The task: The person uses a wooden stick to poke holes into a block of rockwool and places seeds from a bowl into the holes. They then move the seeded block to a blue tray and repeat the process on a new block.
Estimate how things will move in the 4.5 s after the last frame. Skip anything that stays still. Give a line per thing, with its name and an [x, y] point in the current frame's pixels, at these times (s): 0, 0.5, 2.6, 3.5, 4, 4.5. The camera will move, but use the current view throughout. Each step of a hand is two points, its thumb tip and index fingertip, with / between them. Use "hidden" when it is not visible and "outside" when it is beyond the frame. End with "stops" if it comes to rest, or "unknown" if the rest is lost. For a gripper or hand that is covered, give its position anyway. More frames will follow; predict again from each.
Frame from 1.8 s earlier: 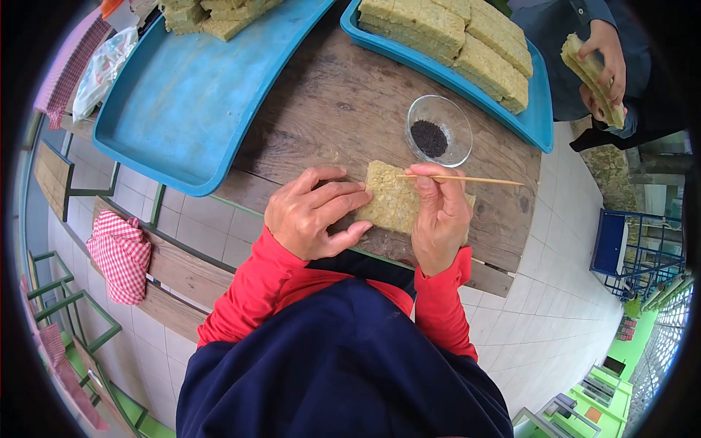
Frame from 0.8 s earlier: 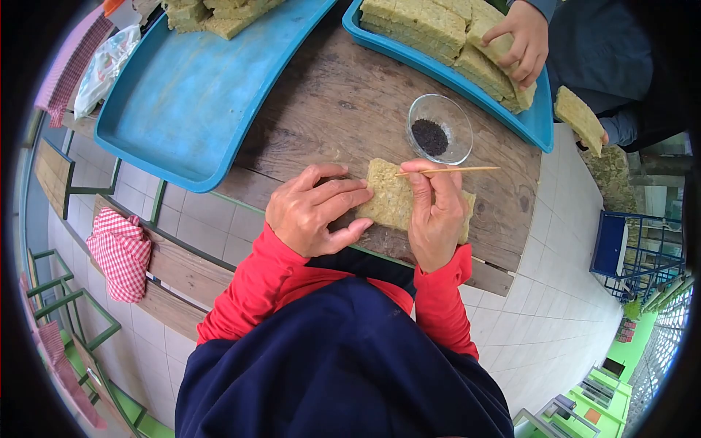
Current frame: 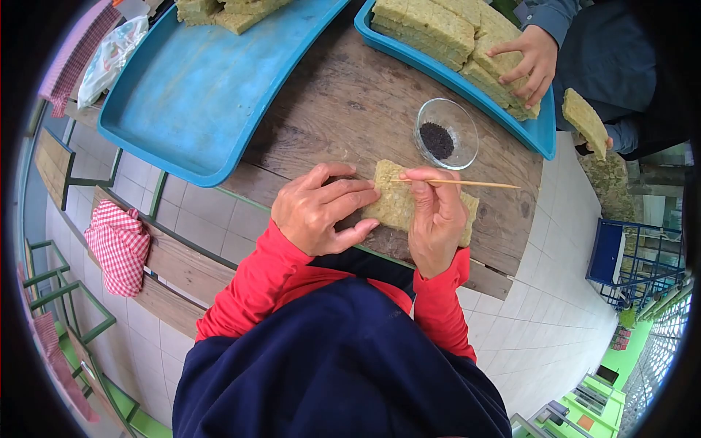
thin wooden stick: [456, 182] [445, 178] [464, 175] [523, 170] [496, 186] [496, 186]
right hand: [411, 177]/[408, 171] [405, 178]/[403, 172] [420, 174]/[421, 168] [504, 204]/[507, 192] [443, 231]/[466, 186] [426, 239]/[425, 173]

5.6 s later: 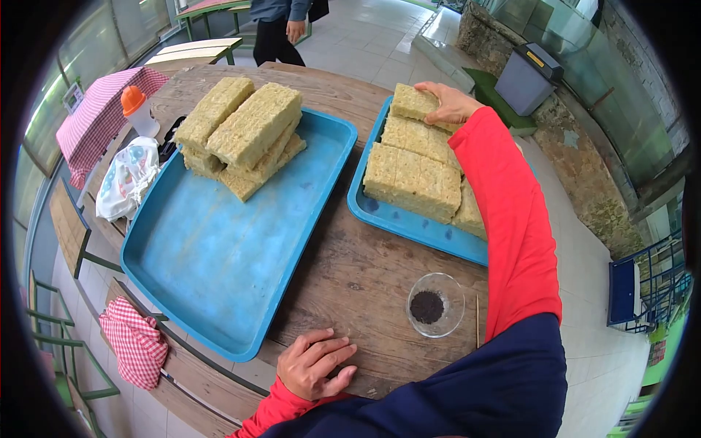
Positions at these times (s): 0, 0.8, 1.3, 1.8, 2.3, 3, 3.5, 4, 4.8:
thin wooden stick: [478, 321] [478, 321] [478, 321] [478, 321] [478, 321] [478, 335] [547, 151] [481, 137] [476, 139]
left hand: [352, 367]/[352, 348] [348, 364]/[350, 347] [398, 268]/[390, 227] [387, 192]/[368, 161] [384, 195]/[373, 161] [410, 213]/[409, 184] [410, 209]/[407, 178] stops
right hand: [427, 122]/[415, 89] [429, 169]/[427, 138] [467, 222]/[472, 204] [452, 213]/[465, 200] [467, 225]/[482, 214] [486, 342]/[489, 345] [516, 194]/[518, 170] [461, 151]/[457, 148] [458, 153]/[452, 151]

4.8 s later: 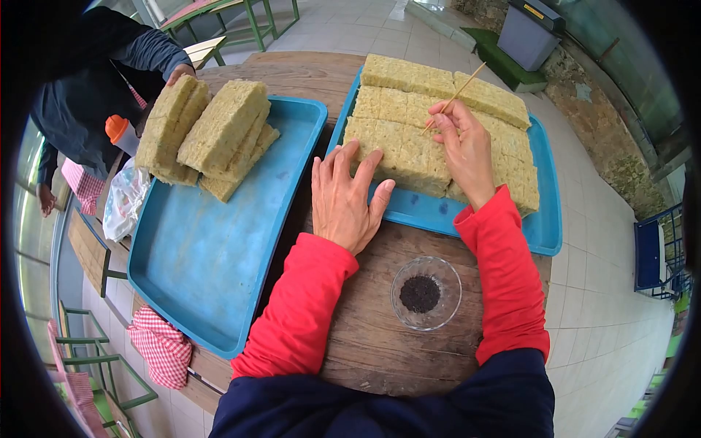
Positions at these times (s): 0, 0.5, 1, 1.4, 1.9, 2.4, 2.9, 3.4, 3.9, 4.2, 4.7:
thin wooden stick: [456, 94] [454, 95] [453, 96] [456, 89] [391, 79] [390, 81] [402, 73] [443, 137] [445, 138] [443, 138] [439, 131]
right hand: [438, 113]/[432, 112] [437, 115]/[432, 113] [437, 115]/[431, 114] [433, 105]/[427, 104] [379, 98]/[374, 101] [377, 100]/[372, 102] [385, 93]/[380, 92] [442, 185]/[462, 158] [438, 185]/[459, 154] [437, 181]/[456, 157] [447, 170]/[460, 146]

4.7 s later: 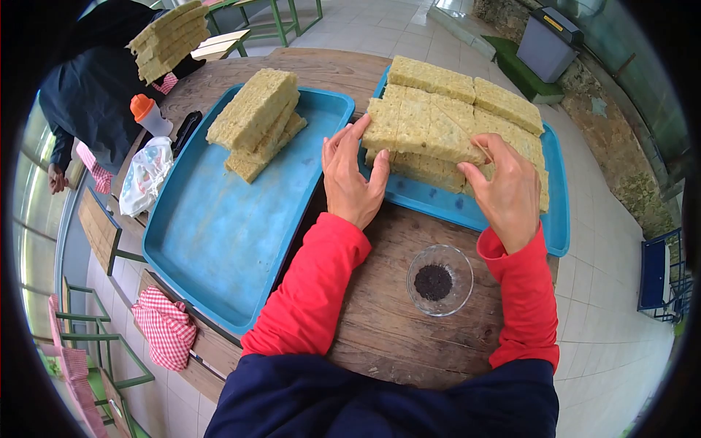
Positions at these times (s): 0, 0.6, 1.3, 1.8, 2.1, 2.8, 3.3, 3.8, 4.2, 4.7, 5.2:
thin wooden stick: [460, 129] [450, 147] [476, 188] [542, 346] [536, 380] [524, 362] [458, 356] [454, 360] [464, 293] [410, 248] [340, 341]
yellow rockwool block: [424, 129] [420, 144] stops
yellow rockwool block: [253, 106] [253, 106] [253, 106] [253, 106] [262, 102] [389, 358] [381, 344] [400, 346] stops
left hand: [380, 152]/[366, 118] [377, 160]/[368, 127] [388, 168]/[373, 123] [266, 101]/[229, 76] [275, 115]/[244, 90] [360, 379]/[396, 329] [337, 359]/[317, 314] [367, 367]/[351, 322] [337, 339]/[334, 316] [338, 350]/[343, 341] [335, 354]/[339, 346]
right hand: [466, 165]/[478, 143] [453, 178]/[466, 157] [473, 199]/[489, 180] [532, 347]/[543, 338] [531, 374]/[537, 368] [500, 374]/[508, 366] [444, 378]/[454, 365] [445, 367]/[457, 354] [472, 320]/[479, 312] [435, 271]/[438, 269] [364, 357]/[365, 355]

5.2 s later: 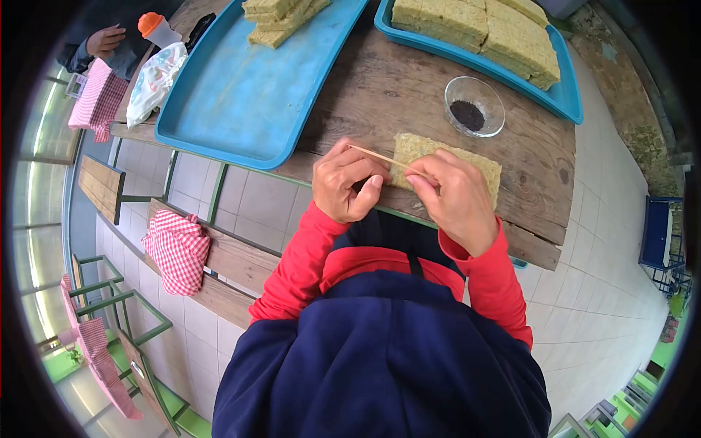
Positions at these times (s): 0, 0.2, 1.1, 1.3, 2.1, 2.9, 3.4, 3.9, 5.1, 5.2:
thin wooden stick: [386, 160] [381, 163] [370, 55] [307, 51] [437, 53] [457, 123] [515, 182] [526, 188] [510, 122] [477, 98]
left hand: [379, 180]/[381, 175] [380, 180]/[385, 175] [389, 189]/[395, 169] [385, 189]/[393, 168] [385, 187]/[384, 170] [391, 181]/[392, 152] [356, 124]/[299, 64] [323, 48]/[274, 25] [393, 149]/[396, 109] [385, 156]/[395, 130]
right hand: [413, 177]/[414, 177] [410, 177]/[409, 175] [409, 78]/[400, 68] [348, 60]/[344, 55] [473, 68]/[473, 65] [476, 146]/[487, 141] [504, 198]/[511, 184] [516, 197]/[520, 192] [518, 138]/[522, 125] [494, 114]/[495, 107]

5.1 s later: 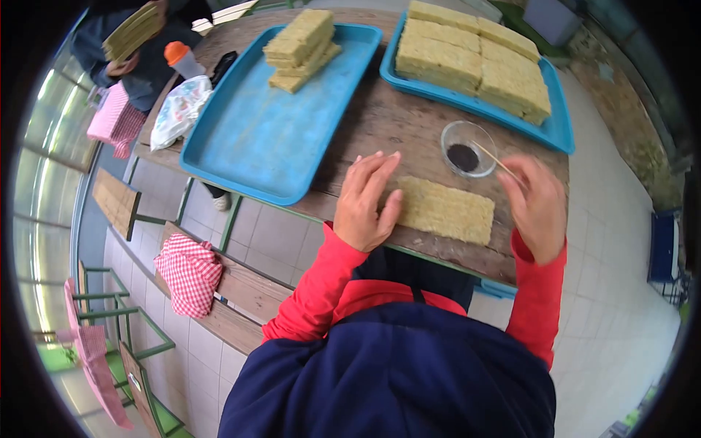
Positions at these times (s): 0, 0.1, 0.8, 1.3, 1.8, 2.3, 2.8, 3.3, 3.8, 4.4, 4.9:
thin wooden stick: [496, 162] [468, 143] [429, 180] [401, 206] [460, 147] [446, 131] [412, 223] [416, 218] [427, 205] [427, 200] [452, 213]
left hand: [395, 192]/[397, 156] [388, 198]/[397, 174] [372, 202]/[387, 199] [380, 202]/[390, 201] [388, 216]/[411, 205] [378, 206]/[398, 186] [377, 206]/[397, 185] [384, 209]/[403, 193] [391, 216]/[411, 206] [392, 221]/[412, 212] [393, 221]/[411, 212]
right hand: [504, 176]/[507, 164] [484, 156]/[485, 150] [460, 190]/[463, 189] [418, 209]/[420, 205] [475, 164]/[474, 164] [468, 151]/[471, 149] [435, 224]/[435, 220] [437, 221]/[436, 215] [445, 215]/[443, 210] [444, 212]/[443, 206] [465, 224]/[465, 220]

